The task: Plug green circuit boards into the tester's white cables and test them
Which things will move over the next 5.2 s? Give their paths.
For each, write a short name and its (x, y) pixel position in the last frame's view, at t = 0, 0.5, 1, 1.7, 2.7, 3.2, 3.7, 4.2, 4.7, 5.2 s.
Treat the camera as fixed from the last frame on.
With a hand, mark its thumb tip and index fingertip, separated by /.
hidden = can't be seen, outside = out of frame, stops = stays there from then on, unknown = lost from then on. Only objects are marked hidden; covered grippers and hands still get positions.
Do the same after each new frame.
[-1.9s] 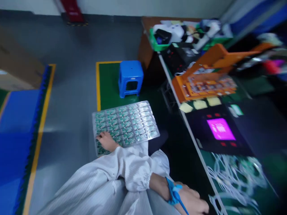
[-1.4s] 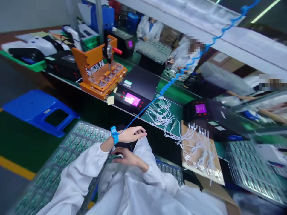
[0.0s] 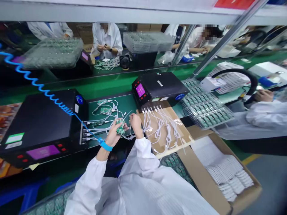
bunch of green circuit boards: (120, 127) (131, 117) (129, 116) (124, 113) (123, 111) (129, 118) (126, 120) (118, 120) stops
white tester cable: (129, 137) (133, 131) (130, 135) (129, 138) (127, 137) (130, 138) (128, 138) (132, 136) (138, 133) (138, 133)
left hand: (123, 122)/(121, 119) (137, 117)/(134, 112) (135, 112)/(132, 111) (130, 106)/(127, 106) (129, 108)/(128, 105) (133, 114)/(132, 113) (132, 117)/(129, 113) (122, 114)/(119, 112) (122, 116)/(121, 115) (121, 115)/(119, 115)
right hand: (131, 116)/(130, 116) (136, 114)/(135, 115) (133, 123)/(131, 126) (135, 122)/(134, 124) (131, 123)/(131, 124) (134, 121)/(132, 123) (130, 123)/(129, 124) (137, 126)/(137, 122) (148, 114)/(146, 117) (149, 115)/(147, 120)

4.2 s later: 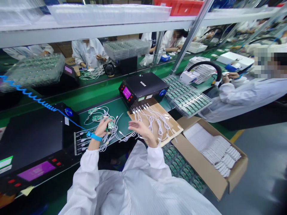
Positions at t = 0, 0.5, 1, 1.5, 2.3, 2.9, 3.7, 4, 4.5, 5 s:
white tester cable: (126, 137) (131, 134) (132, 133) (132, 133) (131, 134) (124, 138) (123, 138) (128, 136) stops
right hand: (128, 127)/(128, 123) (138, 114)/(136, 117) (139, 115)/(138, 119) (138, 114)/(137, 118) (139, 113)/(137, 116) (132, 140)/(126, 136) (126, 129)/(125, 129) (138, 118)/(136, 119) (140, 114)/(138, 117) (143, 114)/(140, 115)

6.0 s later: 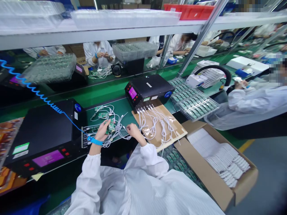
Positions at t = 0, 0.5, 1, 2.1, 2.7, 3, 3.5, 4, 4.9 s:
bunch of green circuit boards: (112, 126) (106, 119) (105, 119) (103, 118) (101, 119) (100, 117) (101, 117) (103, 117) (106, 117)
left hand: (112, 119)/(111, 120) (105, 111)/(104, 112) (102, 110)/(102, 111) (100, 110)/(100, 111) (101, 110)/(100, 111) (103, 111)/(101, 111) (103, 111)/(103, 110) (105, 110)/(104, 110) (112, 114)/(111, 112)
right hand: (127, 128)/(125, 129) (116, 117)/(117, 117) (114, 119)/(114, 120) (113, 119)/(113, 120) (114, 119)/(114, 119) (113, 120)/(113, 120) (115, 119)/(116, 119) (114, 119)/(115, 120) (114, 113)/(113, 113)

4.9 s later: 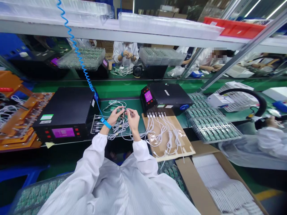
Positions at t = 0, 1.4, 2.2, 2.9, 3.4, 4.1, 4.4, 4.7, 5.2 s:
bunch of green circuit boards: (119, 112) (124, 113) (127, 114) (131, 111) (132, 111) (134, 120) (131, 123) (133, 125) (137, 129)
white tester cable: hidden hidden hidden (133, 130) (135, 133) (134, 137) (135, 138) (136, 138) (138, 138)
left hand: (125, 110)/(125, 108) (130, 110)/(130, 108) (134, 113)/(133, 112) (135, 112)/(135, 110) (136, 108)/(135, 108) (137, 114)/(137, 113) (136, 123)/(137, 120) unknown
right hand: (128, 110)/(127, 109) (125, 122)/(129, 118) (135, 112)/(134, 112) (133, 133)/(132, 133) (138, 129)/(137, 128) (138, 128)/(136, 128) (139, 128)/(137, 128) (138, 129)/(136, 128) (142, 127)/(139, 132)

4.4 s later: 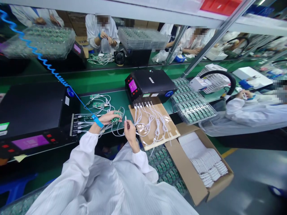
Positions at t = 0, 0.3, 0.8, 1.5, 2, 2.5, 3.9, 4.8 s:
bunch of green circuit boards: (117, 118) (119, 120) (123, 123) (124, 120) (120, 115) (119, 115) (117, 113) (117, 111)
right hand: (125, 122)/(124, 122) (125, 122)/(123, 122) (129, 120)/(126, 125) (131, 118)/(125, 121) (125, 123)/(122, 124) (124, 124)/(121, 124) (123, 124)/(120, 125) (126, 120)/(123, 121)

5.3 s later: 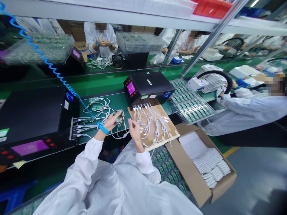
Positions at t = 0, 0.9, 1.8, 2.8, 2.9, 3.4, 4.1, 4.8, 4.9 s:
bunch of green circuit boards: (119, 118) (122, 122) (121, 122) (110, 124) (109, 128) (121, 134) (131, 128) (134, 129) (134, 129)
white tester cable: (124, 134) (125, 134) (125, 134) (120, 132) (120, 133) (130, 130) hidden hidden hidden
left hand: (122, 110)/(123, 113) (128, 116)/(126, 119) (129, 114)/(125, 118) (113, 118)/(114, 116) (113, 122)/(113, 119) (125, 126)/(125, 125) (137, 121)/(133, 120) (139, 122)/(135, 120) (139, 122)/(135, 120)
right hand: (129, 120)/(126, 120) (130, 118)/(128, 117) (128, 127)/(128, 126) (123, 125)/(122, 128) (122, 125)/(122, 128) (140, 138)/(135, 133) (142, 133)/(140, 131) stops

